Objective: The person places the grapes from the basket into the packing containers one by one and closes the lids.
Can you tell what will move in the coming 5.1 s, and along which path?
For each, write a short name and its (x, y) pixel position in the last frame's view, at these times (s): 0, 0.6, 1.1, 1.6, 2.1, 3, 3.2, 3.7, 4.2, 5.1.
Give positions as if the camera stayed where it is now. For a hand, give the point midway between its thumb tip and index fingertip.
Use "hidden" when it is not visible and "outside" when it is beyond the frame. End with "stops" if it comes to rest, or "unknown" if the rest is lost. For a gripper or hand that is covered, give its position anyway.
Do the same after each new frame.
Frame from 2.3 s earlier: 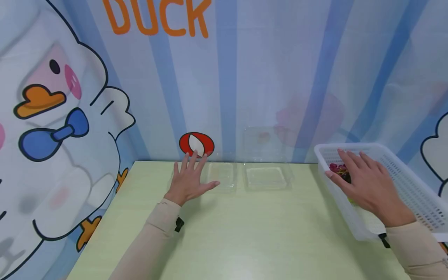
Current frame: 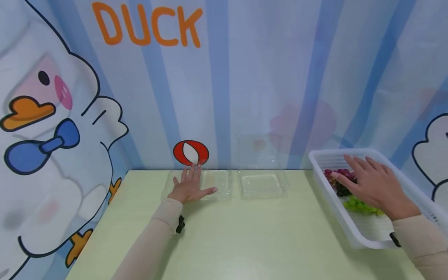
right hand: (330, 164) (335, 164) (341, 163) (348, 168) (349, 176) (342, 181) (342, 182) (342, 184) stops

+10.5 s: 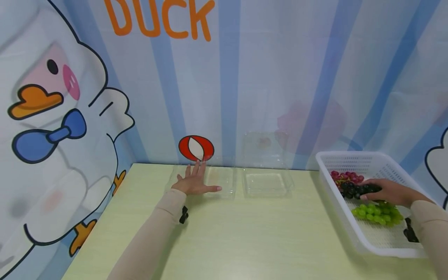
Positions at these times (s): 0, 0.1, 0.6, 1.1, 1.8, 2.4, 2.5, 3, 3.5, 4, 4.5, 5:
bunch of black grapes: (360, 191) (360, 191) (360, 190) (360, 189) (360, 188) (361, 188) (361, 188) (363, 188) (365, 186) (367, 185) (367, 183) (365, 179)

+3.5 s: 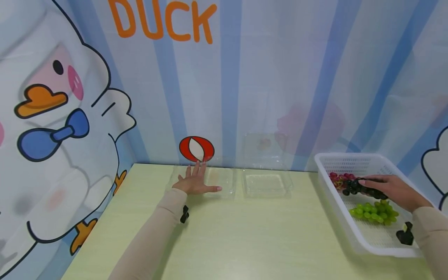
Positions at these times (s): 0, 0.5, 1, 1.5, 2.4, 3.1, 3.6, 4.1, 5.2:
bunch of black grapes: (363, 187) (364, 186) (365, 184) (363, 181) (361, 173) (355, 167) (351, 166) hidden (324, 165)

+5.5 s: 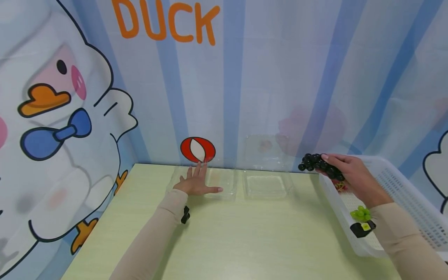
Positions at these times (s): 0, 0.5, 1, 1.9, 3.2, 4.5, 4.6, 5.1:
bunch of black grapes: (321, 166) (316, 164) (312, 165) (305, 165) (302, 165) (291, 167) (289, 167) (282, 170)
right hand: (315, 155) (310, 154) (306, 154) (299, 154) (295, 154) (285, 157) (284, 157) (278, 159)

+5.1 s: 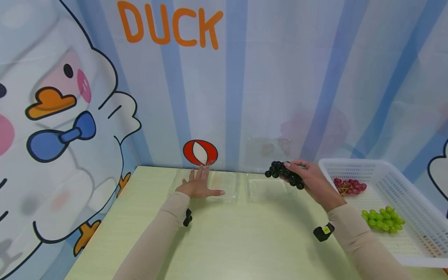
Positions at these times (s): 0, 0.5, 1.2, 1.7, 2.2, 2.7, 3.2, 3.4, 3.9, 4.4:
bunch of black grapes: (284, 173) (278, 174) (267, 176) (257, 177) (248, 178) (236, 177) (228, 174) (225, 174) (221, 173) (219, 175)
right hand: (280, 162) (274, 163) (263, 164) (254, 165) (245, 167) (234, 166) (225, 165) (223, 165) stops

